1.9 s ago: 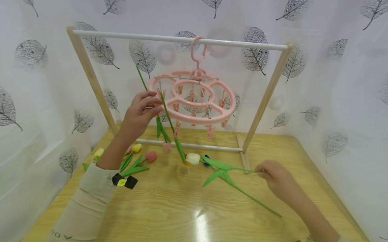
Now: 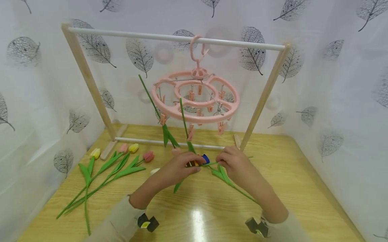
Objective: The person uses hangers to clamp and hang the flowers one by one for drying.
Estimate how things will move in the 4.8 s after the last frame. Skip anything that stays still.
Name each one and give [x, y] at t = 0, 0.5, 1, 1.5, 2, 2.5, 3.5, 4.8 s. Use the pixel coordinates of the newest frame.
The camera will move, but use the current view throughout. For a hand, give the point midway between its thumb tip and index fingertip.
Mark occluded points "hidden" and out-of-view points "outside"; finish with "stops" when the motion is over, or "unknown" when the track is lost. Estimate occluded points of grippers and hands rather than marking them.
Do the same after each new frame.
white tulip: [200, 165] [202, 169] [201, 160] [208, 163] [211, 165] [212, 165] [206, 156] [201, 150]
left hand: [203, 167] [205, 169] [204, 159] [210, 162] [212, 165] [213, 166] [206, 159] [201, 153]
right hand: [218, 163] [217, 163] [232, 145] [222, 147] [227, 145] [228, 143] [231, 138] [220, 130]

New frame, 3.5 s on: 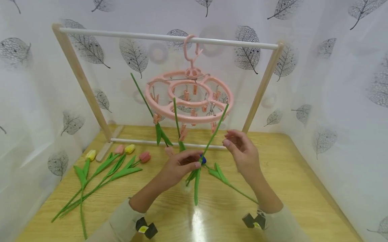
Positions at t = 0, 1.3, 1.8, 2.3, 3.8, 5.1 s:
white tulip: [202, 156] [197, 150] [192, 146] [189, 142] [192, 142] [199, 144]
left hand: [201, 159] [196, 153] [192, 148] [189, 145] [191, 148] [191, 148]
right hand: [226, 138] [215, 130] [208, 133] [202, 137] [199, 139] [201, 133]

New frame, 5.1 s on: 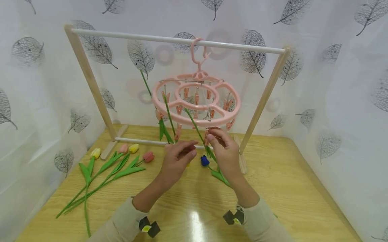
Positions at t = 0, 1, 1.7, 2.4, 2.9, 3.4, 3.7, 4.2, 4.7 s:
white tulip: [206, 145] [187, 138] stops
blue tulip: [223, 179] [223, 179] [223, 179] [223, 179] [223, 179] [231, 189] [231, 190] [232, 188] [229, 186]
left hand: [197, 149] [193, 129] [193, 125] [182, 123] [174, 119] [167, 116] [164, 115] stops
right hand: [207, 134] [222, 142] [232, 163] [243, 186] [251, 201] [256, 207] [256, 208] [260, 204] [262, 199]

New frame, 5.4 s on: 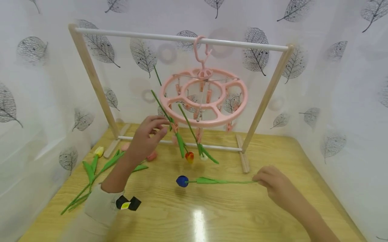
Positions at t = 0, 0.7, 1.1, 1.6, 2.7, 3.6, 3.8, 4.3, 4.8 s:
blue tulip: [217, 182] [207, 163] [208, 162] [207, 168] [214, 161] [220, 163] [220, 163] [216, 158] [214, 156]
left hand: [169, 127] [207, 162] [209, 163] [211, 168] [216, 160] [220, 166] [220, 165] [217, 160] [214, 157]
right hand: [256, 181] [232, 161] [227, 158] [229, 158] [227, 143] [235, 140] [235, 139] [239, 132] [231, 124]

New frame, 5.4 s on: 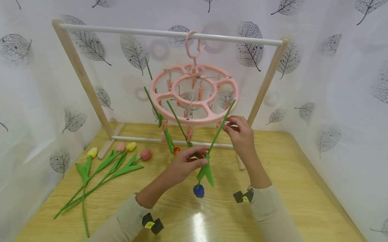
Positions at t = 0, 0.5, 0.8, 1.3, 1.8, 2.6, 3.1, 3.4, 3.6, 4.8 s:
blue tulip: [209, 152] [206, 147] [203, 142] [201, 142] [202, 142] [203, 143] [203, 143] [202, 143] [203, 142] [206, 134]
left hand: [209, 155] [205, 151] [203, 148] [201, 146] [201, 146] [202, 147] [202, 147] [202, 147] [203, 147] [195, 162]
right hand: [223, 124] [222, 126] [218, 130] [213, 131] [214, 133] [210, 135] [210, 135] [209, 134] [209, 132] [224, 124]

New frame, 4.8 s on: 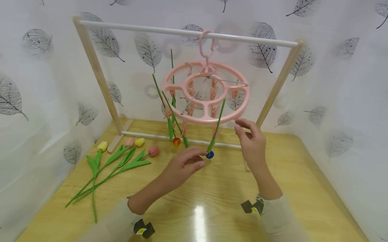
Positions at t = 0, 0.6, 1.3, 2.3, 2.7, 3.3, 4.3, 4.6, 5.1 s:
pale yellow tulip: [95, 178] [95, 178] [94, 178] [90, 175] [100, 172] [126, 179] [186, 169] [196, 166] [209, 162]
left hand: [206, 159] [143, 156] [92, 177] [87, 175] [98, 174] [124, 181] [181, 170] [191, 166] [201, 164]
right hand: [235, 123] [232, 117] [232, 118] [231, 119] [230, 119] [232, 118] [233, 122] [217, 148] [199, 160]

